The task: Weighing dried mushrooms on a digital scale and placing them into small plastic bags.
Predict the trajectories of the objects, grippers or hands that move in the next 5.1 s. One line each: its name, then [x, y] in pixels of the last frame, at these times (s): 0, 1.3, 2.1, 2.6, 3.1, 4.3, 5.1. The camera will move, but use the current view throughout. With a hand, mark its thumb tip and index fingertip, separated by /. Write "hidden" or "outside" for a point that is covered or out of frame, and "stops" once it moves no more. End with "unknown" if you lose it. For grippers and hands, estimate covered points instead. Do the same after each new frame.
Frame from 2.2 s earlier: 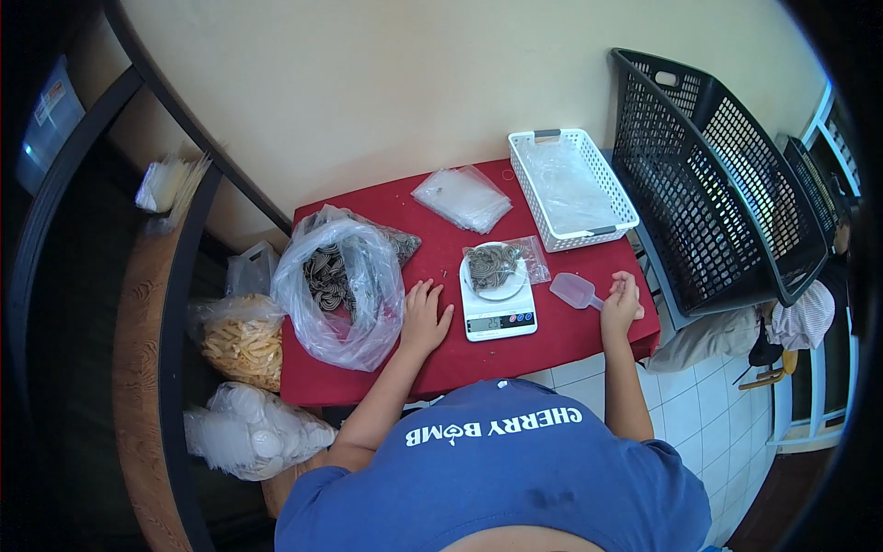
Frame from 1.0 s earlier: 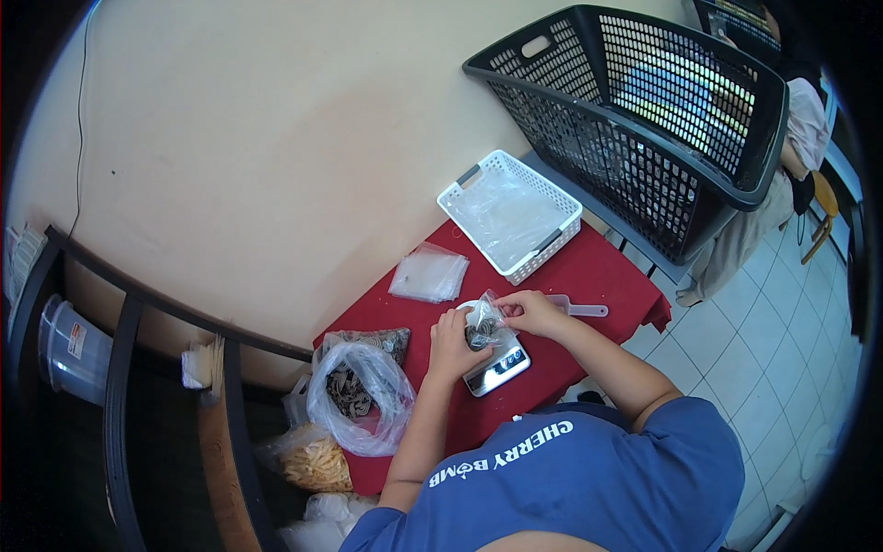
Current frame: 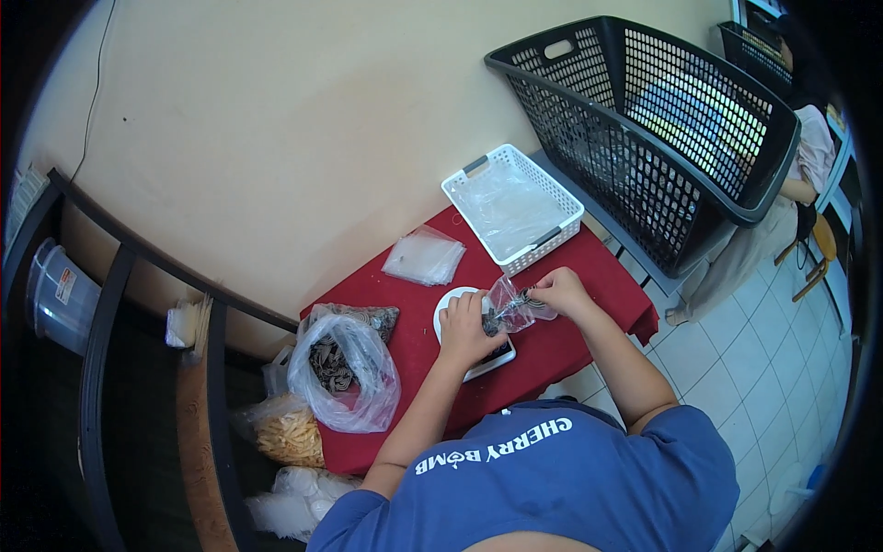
small clear plastic bag: [502, 312] [477, 329] [488, 311] [474, 319] [447, 354] [470, 306] [470, 306]
left hand: [501, 333]/[485, 294] [475, 351]/[465, 312] [488, 331]/[471, 291] [479, 340]/[458, 298] [459, 386]/[453, 346] [435, 350]/[431, 339] [437, 357]/[432, 345]
right hand: [527, 295]/[538, 294] [476, 344]/[477, 332] [547, 290]/[551, 287] [487, 317]/[483, 314] [438, 344]/[427, 340] [547, 275]/[551, 259] [584, 262]/[577, 260]

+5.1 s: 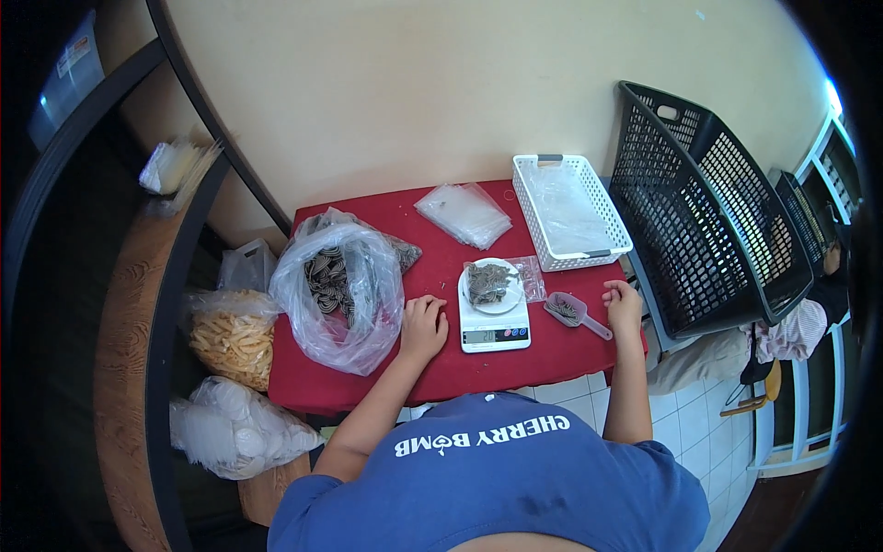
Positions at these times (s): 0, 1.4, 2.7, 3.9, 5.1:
small clear plastic bag: [498, 283] [498, 283] [512, 282] [497, 289] [526, 271]
right hand: [613, 291]/[607, 286] [564, 310]/[570, 303] [582, 288]/[587, 287] [624, 287]/[619, 289] [543, 267]/[544, 247]

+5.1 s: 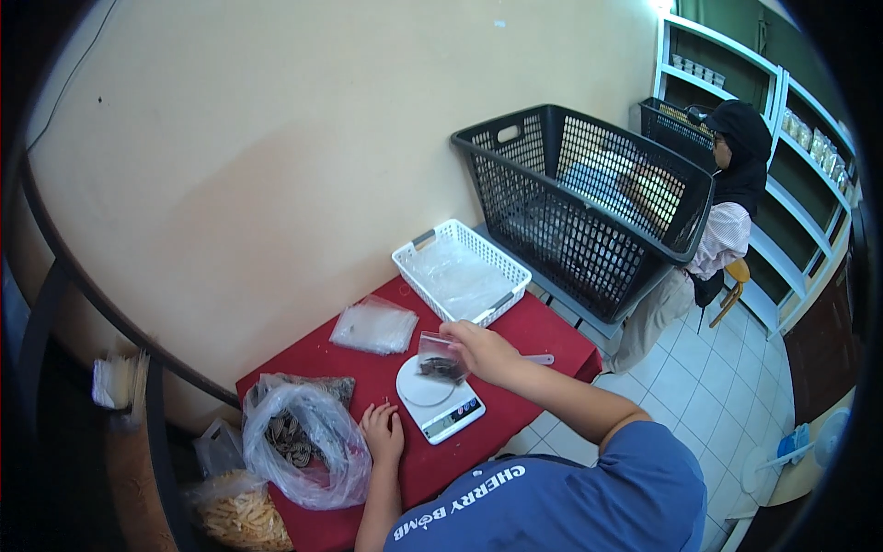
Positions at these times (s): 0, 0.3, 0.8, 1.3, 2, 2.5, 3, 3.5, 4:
small clear plastic bag: [441, 359] [560, 201] hidden hidden hidden hidden hidden hidden hidden
small clear plastic bag: hidden hidden hidden hidden [373, 303] [407, 372] [418, 381] [433, 400] [449, 394]
left hand: [397, 417]/[394, 409] [394, 417]/[392, 411] [401, 411]/[399, 404] [386, 356]/[378, 342] [375, 318]/[372, 321] [437, 398]/[432, 397] [457, 400]/[443, 398] [470, 412]/[441, 373] [474, 411]/[455, 370]
right hand: [454, 349]/[446, 333] [595, 168]/[576, 164] [587, 206]/[582, 202] [587, 137]/[575, 126] [478, 340]/[468, 333] [430, 382]/[425, 366] [437, 385]/[423, 374] [449, 416]/[439, 392] [456, 414]/[455, 386]

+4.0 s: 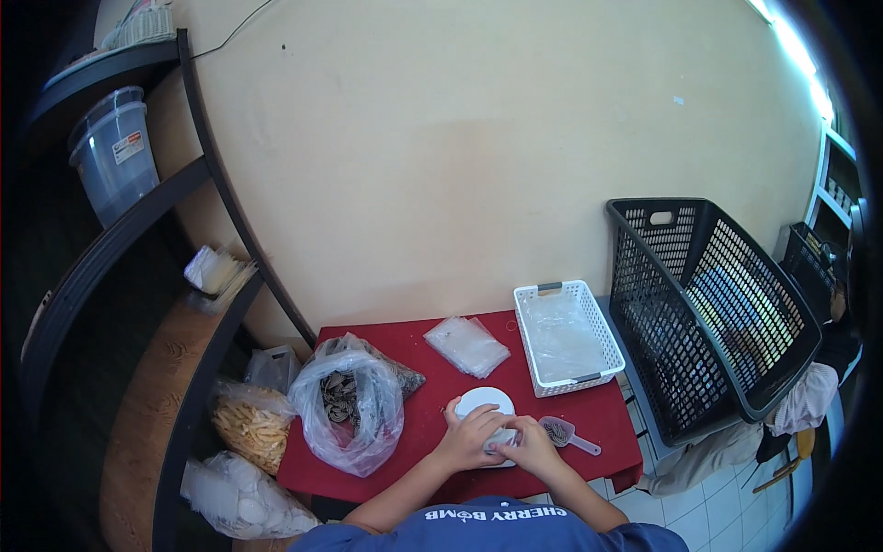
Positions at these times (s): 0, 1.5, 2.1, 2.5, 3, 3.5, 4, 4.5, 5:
small clear plastic bag: [495, 433] [489, 415] [499, 406] stops
translucent plastic scoop: [561, 433] [525, 397] [568, 392] [371, 425] [351, 411] [366, 400] [359, 402] [348, 401] [367, 389]
left hand: [506, 458]/[512, 416] [504, 439]/[487, 386] [486, 424]/[474, 369] [332, 425]/[313, 425] [340, 424]/[343, 426] [352, 423]/[357, 425] [352, 431]/[355, 436] [333, 428]/[335, 429] [300, 423]/[286, 412]
right hand: [490, 453]/[504, 429] [557, 394]/[541, 382] [596, 407]/[597, 388] [394, 432]/[404, 424] [357, 417]/[370, 418] [362, 413]/[373, 406] [362, 414]/[368, 407] [364, 413]/[370, 402] [399, 400]/[396, 388]

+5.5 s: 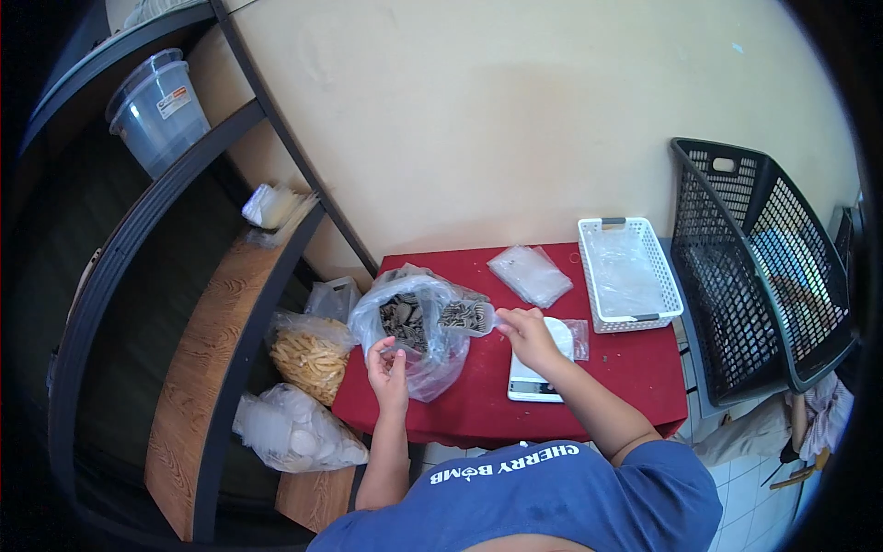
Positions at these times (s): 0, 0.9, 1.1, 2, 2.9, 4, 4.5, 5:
small clear plastic bag: [566, 338] [565, 337] [568, 349] [534, 362] [525, 343] [552, 340] stops
translucent plastic scoop: [470, 317] [654, 360] [633, 354] [565, 342] [613, 345] [610, 369] stops
left hand: [399, 352]/[388, 340] [577, 368]/[577, 313] [578, 378]/[581, 322] [555, 370]/[552, 324] [543, 350]/[531, 313] [498, 362]/[497, 349] stops
right hand: [501, 329]/[496, 315] [663, 377]/[665, 362] [647, 367]/[646, 352] [592, 339]/[587, 327] [639, 358]/[632, 342] [636, 384]/[651, 368] [634, 382]/[647, 365] [575, 340]/[592, 349]

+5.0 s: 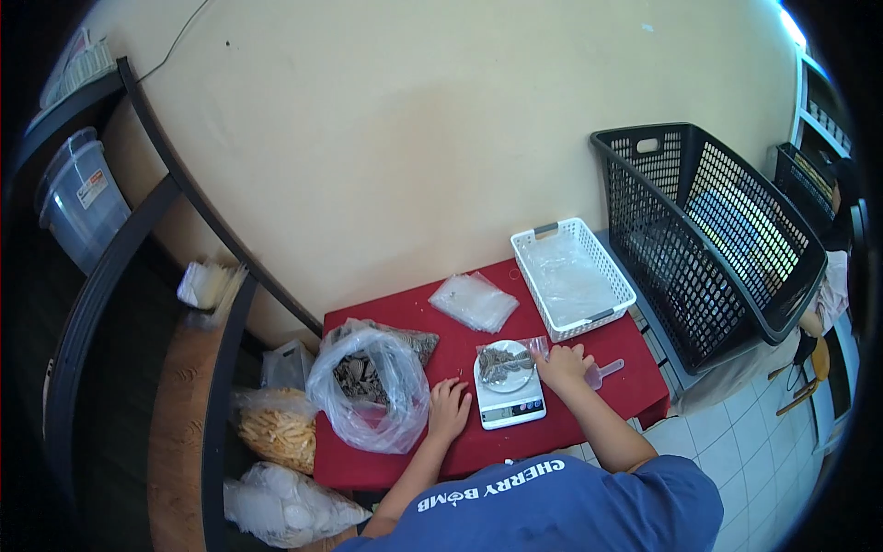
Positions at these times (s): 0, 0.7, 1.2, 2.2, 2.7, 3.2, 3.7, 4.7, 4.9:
small clear plastic bag: [512, 359] [589, 344] [722, 192] hidden hidden hidden hidden hidden hidden
small clear plastic bag: hidden hidden hidden [471, 298] [493, 293] [460, 374] [468, 371] [520, 406] [527, 410]
left hand: [469, 397]/[464, 385] [470, 396]/[466, 385] [467, 395]/[463, 385] [488, 326]/[484, 317] [487, 319]/[483, 317] [483, 399]/[482, 398] [489, 404]/[482, 408] [534, 435]/[543, 379] [540, 433]/[547, 380]
right hand: [536, 354]/[555, 358] [620, 316]/[614, 313] [733, 155]/[738, 150] [689, 393]/[680, 381] [577, 360]/[574, 352] [485, 386]/[491, 372] [483, 392]/[488, 383] [528, 432]/[530, 399] [531, 431]/[534, 398]

